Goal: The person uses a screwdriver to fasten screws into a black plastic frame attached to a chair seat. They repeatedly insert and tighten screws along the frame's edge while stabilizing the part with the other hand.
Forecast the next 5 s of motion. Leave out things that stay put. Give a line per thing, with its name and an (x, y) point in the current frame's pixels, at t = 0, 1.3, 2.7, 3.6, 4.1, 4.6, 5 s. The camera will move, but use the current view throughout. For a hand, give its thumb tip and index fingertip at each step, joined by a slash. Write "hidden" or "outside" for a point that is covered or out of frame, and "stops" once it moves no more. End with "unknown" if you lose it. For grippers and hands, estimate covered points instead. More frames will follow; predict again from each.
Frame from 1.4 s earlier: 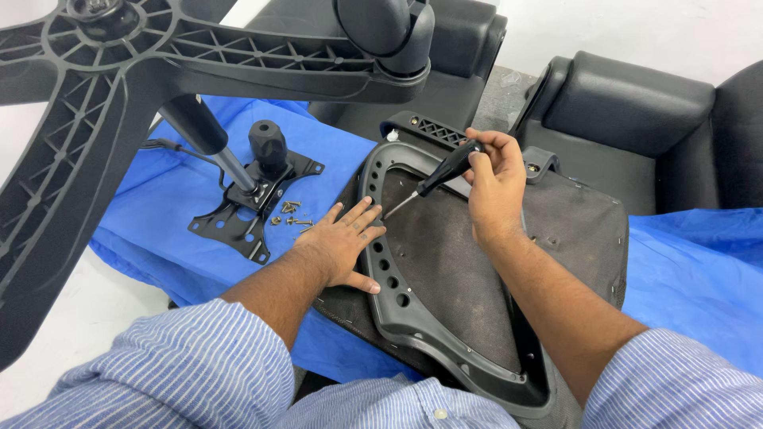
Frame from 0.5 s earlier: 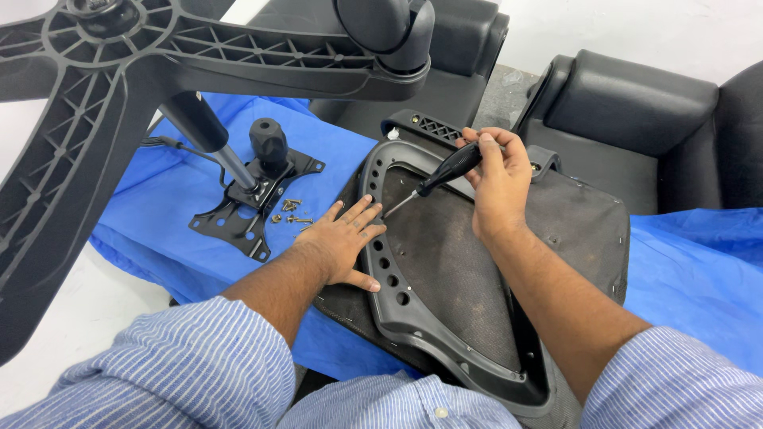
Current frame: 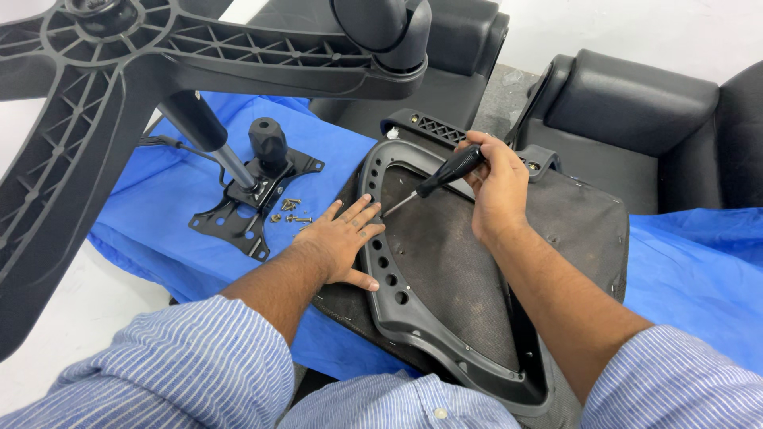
black-handled screwdriver: (441, 176) (442, 180) (406, 195) stops
left hand: (376, 292)/(379, 225) (376, 292)/(380, 224) (372, 291)/(368, 217) stops
right hand: (488, 145)/(469, 133) (455, 156)/(461, 150) (383, 219)/(374, 227) (378, 216)/(373, 229) (377, 218)/(379, 224) (380, 218)/(383, 216) (382, 218)/(387, 216)

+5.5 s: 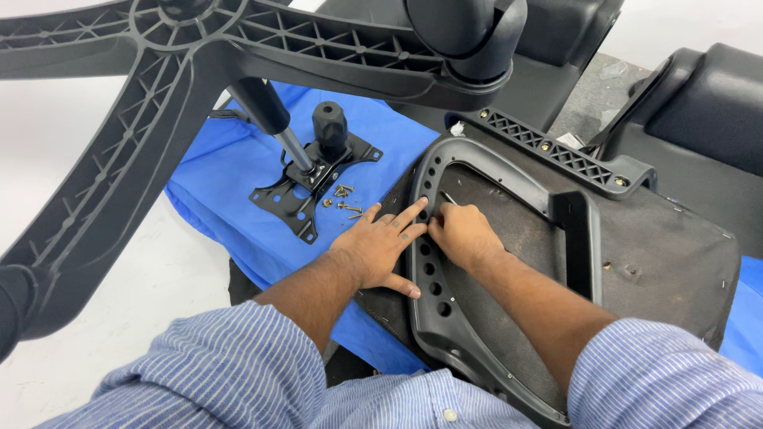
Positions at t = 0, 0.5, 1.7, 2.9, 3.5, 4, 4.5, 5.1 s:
black-handled screwdriver: (451, 199) hidden hidden (525, 223) (537, 236) (536, 238) (558, 236) (552, 243)
black plastic armrest frame with holes: (422, 236) (422, 236) (422, 236) (439, 222) (452, 205) (481, 197) (491, 183) (520, 187)
left hand: (417, 298)/(420, 224) (418, 299)/(418, 218) (423, 220)/(418, 222) (471, 277)/(425, 237) (456, 251)/(429, 200) (459, 232)/(435, 200) (431, 238)/(432, 206) (437, 239)/(423, 189)
right hand: (435, 221)/(443, 224) (437, 225)/(441, 219) (440, 214)/(440, 224) (515, 235)/(529, 218) (528, 248)/(546, 233) (527, 251)/(545, 233) (548, 247)/(571, 233) (543, 249)/(553, 234)

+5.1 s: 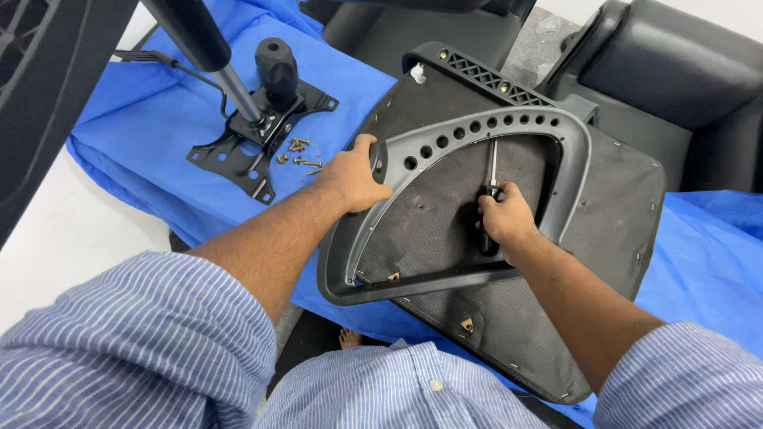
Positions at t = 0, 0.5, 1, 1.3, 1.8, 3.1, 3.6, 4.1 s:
black-handled screwdriver: (491, 197) (482, 197) (473, 192) (481, 187) (490, 184) (500, 155) (487, 131) (481, 127)
black plastic armrest frame with holes: (467, 130) (494, 134) (496, 127) (491, 118) (489, 111) stops
left hand: (383, 194)/(368, 142) (396, 156)/(391, 127) (362, 175)/(362, 152) (371, 186)/(356, 139) (370, 185)/(369, 126) (393, 206)/(410, 181) stops
right hand: (484, 202)/(492, 188) (471, 209)/(495, 196) (465, 204)/(479, 188) (481, 204)/(498, 186) (500, 195)/(510, 189) (506, 156)/(552, 139) (494, 115)/(525, 95) (485, 114)/(518, 84)

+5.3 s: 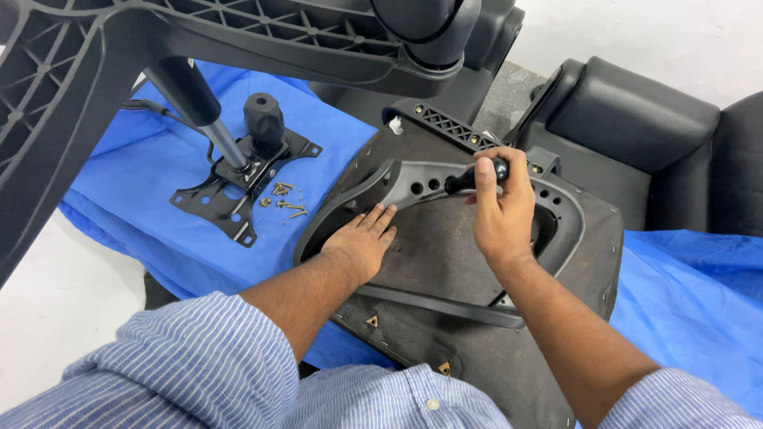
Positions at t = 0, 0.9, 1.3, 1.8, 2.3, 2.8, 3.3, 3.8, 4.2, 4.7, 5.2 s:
black-handled screwdriver: (463, 182) (460, 187) (455, 196) (468, 196) (465, 194) (464, 195) (471, 193) (477, 194) (483, 195) (470, 191) (454, 187)
left hand: (369, 253)/(392, 225) (361, 263)/(391, 229) (353, 273)/(388, 230) (349, 266)/(389, 226) (350, 266)/(390, 226) (348, 270)/(389, 228) (354, 266)/(390, 227) (351, 266)/(390, 227) (351, 262)/(391, 227) (352, 266)/(389, 228) (351, 269)/(389, 229)
right hand: (480, 159)/(481, 156) (465, 179)/(488, 177) (464, 195)/(472, 173) (480, 185)/(498, 185) (477, 183)/(494, 183) (475, 184)/(493, 183) (490, 174)/(509, 178) (503, 174)/(517, 181) (518, 171)/(529, 181) (483, 172)/(505, 175) (455, 178)/(473, 166)

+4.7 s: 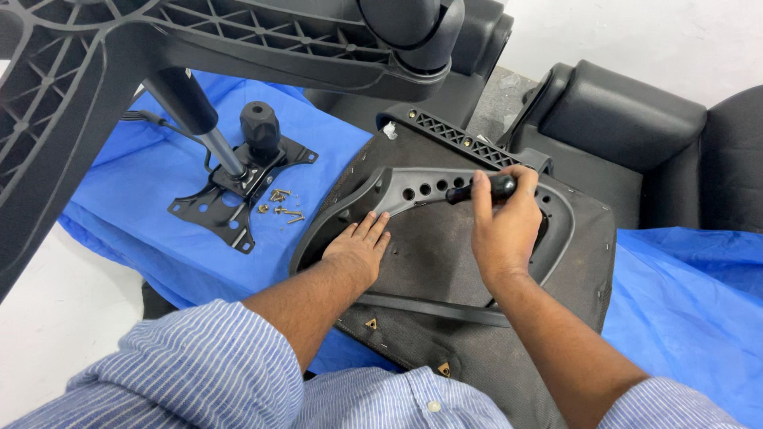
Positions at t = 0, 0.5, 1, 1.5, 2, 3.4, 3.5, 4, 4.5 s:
black-handled screwdriver: (465, 193) (448, 189) (450, 183) stops
right hand: (477, 174)/(498, 177) (450, 181)/(467, 168) (451, 176)/(463, 158) (449, 165)/(466, 152) (454, 176)/(469, 151) (457, 181)/(471, 142) (458, 179)/(469, 144) (466, 169)/(488, 146) (455, 168)/(471, 139)

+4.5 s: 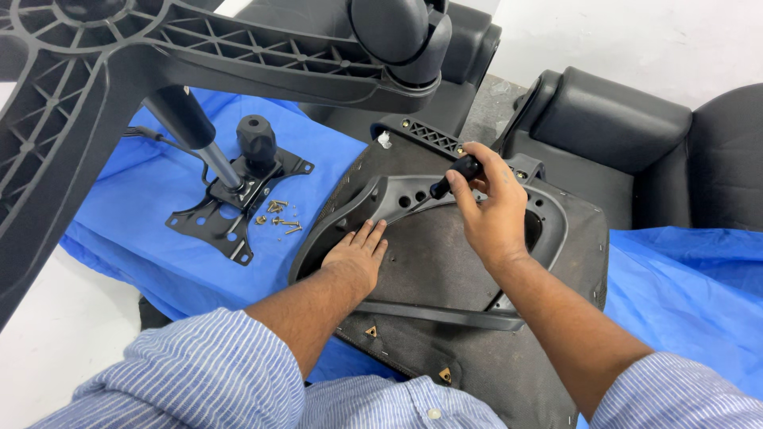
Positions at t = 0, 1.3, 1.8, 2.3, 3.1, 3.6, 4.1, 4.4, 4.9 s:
black-handled screwdriver: (445, 186) (437, 192) (444, 190) (440, 192) (427, 213) (439, 206) (436, 203) (429, 204) (423, 208)
right hand: (449, 173)/(463, 144) (438, 172)/(450, 161) (454, 175)/(458, 171) (442, 178)/(450, 178) (462, 235)/(435, 236) (449, 218)/(443, 197) (441, 190)/(451, 178) (439, 195)/(438, 181) (434, 222)/(425, 209)

